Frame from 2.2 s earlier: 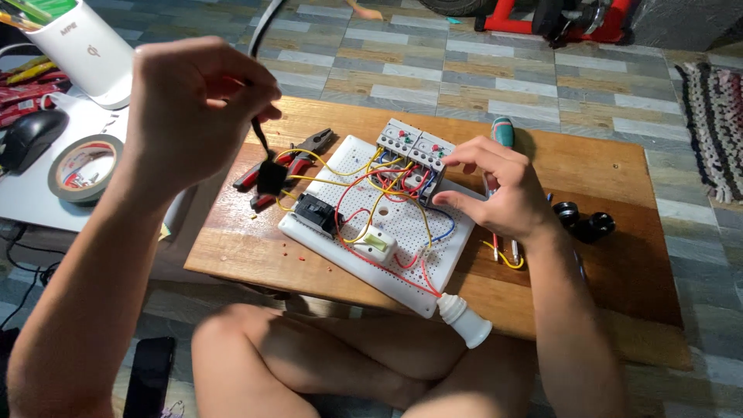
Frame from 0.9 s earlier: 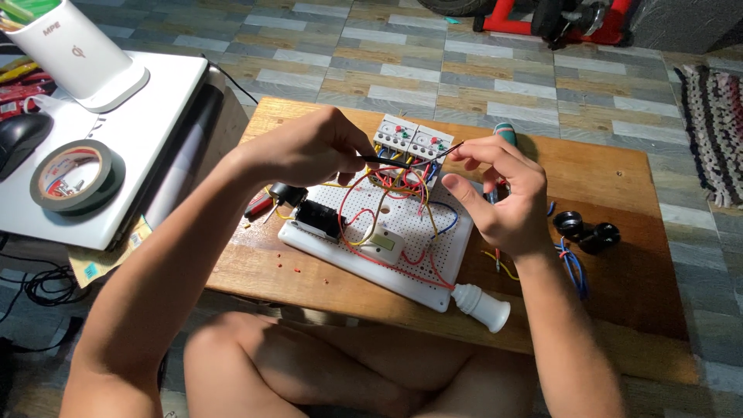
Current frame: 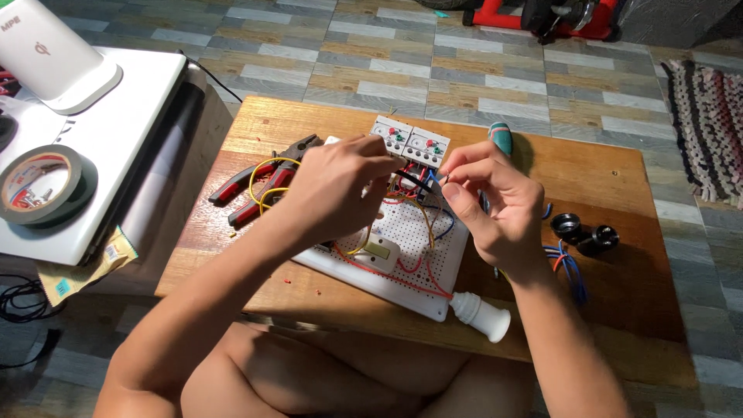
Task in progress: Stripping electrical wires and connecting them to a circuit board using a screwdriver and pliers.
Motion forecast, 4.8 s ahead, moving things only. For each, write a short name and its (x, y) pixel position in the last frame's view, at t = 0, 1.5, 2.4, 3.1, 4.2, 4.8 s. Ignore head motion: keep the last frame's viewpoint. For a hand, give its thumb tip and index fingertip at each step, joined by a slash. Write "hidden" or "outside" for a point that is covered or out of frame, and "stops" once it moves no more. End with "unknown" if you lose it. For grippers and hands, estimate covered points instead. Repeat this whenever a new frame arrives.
black power plug with short cord: (406, 176) (294, 191) stops
left hand: (383, 172)/(397, 184) (425, 175)/(435, 166) (423, 179)/(430, 176) (423, 181)/(432, 177) (422, 187)/(429, 189) (424, 188)/(429, 190)
right hand: (442, 185)/(444, 187) (425, 185)/(436, 182) (445, 180)/(456, 173) (444, 178)/(447, 176) (438, 188)/(439, 182) (439, 197)/(444, 192)

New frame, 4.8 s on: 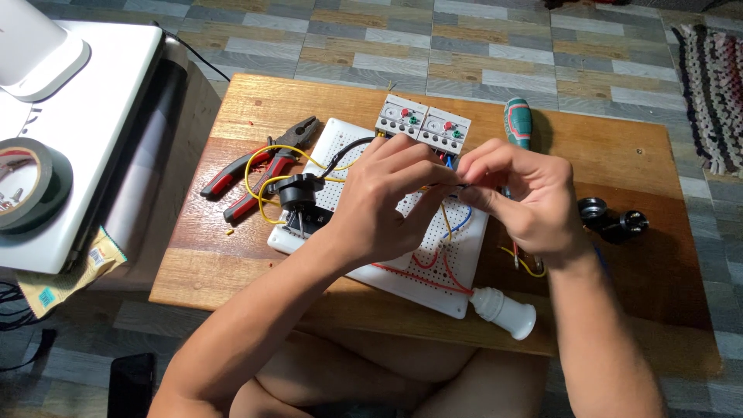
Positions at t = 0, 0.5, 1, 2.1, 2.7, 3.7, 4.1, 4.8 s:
black power plug with short cord: (301, 187) (301, 187) (282, 212) stops
right hand: (460, 190)/(467, 184) (464, 184)/(472, 177) (468, 172)/(467, 178) (478, 169)/(458, 168) (476, 184)/(475, 197) (481, 170)/(463, 169) (475, 190)/(466, 159) (474, 177)/(477, 159)

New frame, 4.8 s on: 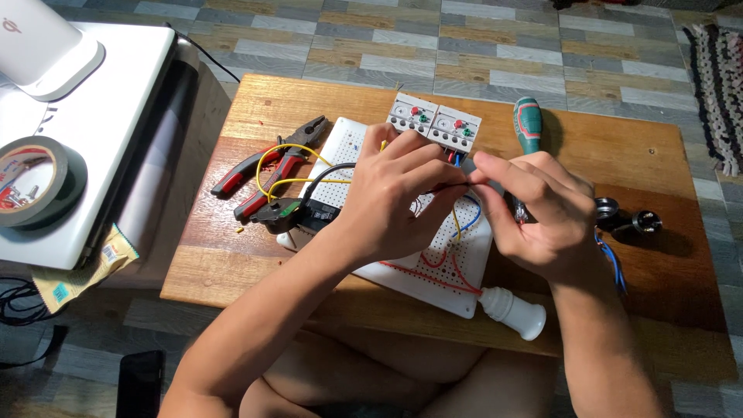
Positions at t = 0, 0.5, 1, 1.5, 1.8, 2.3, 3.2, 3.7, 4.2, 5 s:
short blue wire: (613, 262) (613, 262) (613, 262) (613, 262) (613, 262) (613, 262) (613, 262) (613, 262) (613, 262) (642, 261)
left hand: (465, 181)/(461, 182) (464, 196)/(460, 204) (472, 184)/(458, 186) (472, 184)/(458, 190) (465, 180)/(454, 191) (380, 211)/(388, 216) outside unknown
right hand: (481, 176)/(484, 157) (478, 190)/(472, 157) (491, 178)/(489, 158) (486, 179)/(480, 156) (484, 184)/(487, 137) (500, 156)/(505, 122) (606, 137)/(604, 137) (600, 202)/(604, 179) (619, 287)/(622, 282) (695, 275)/(695, 260)

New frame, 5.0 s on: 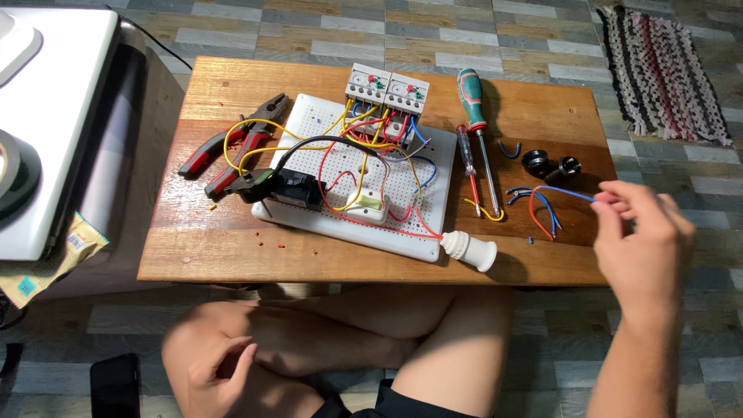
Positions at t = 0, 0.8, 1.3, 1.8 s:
short blue wire: (565, 192) (437, 69) (409, 103) (411, 103)
left hand: (252, 346)/(250, 344) (434, 87)/(441, 80) (401, 110)/(400, 118) (392, 106)/(394, 117)
right hand: (605, 199)/(603, 186) (449, 63)/(476, 28) (441, 92)/(442, 65) (428, 97)/(427, 77)

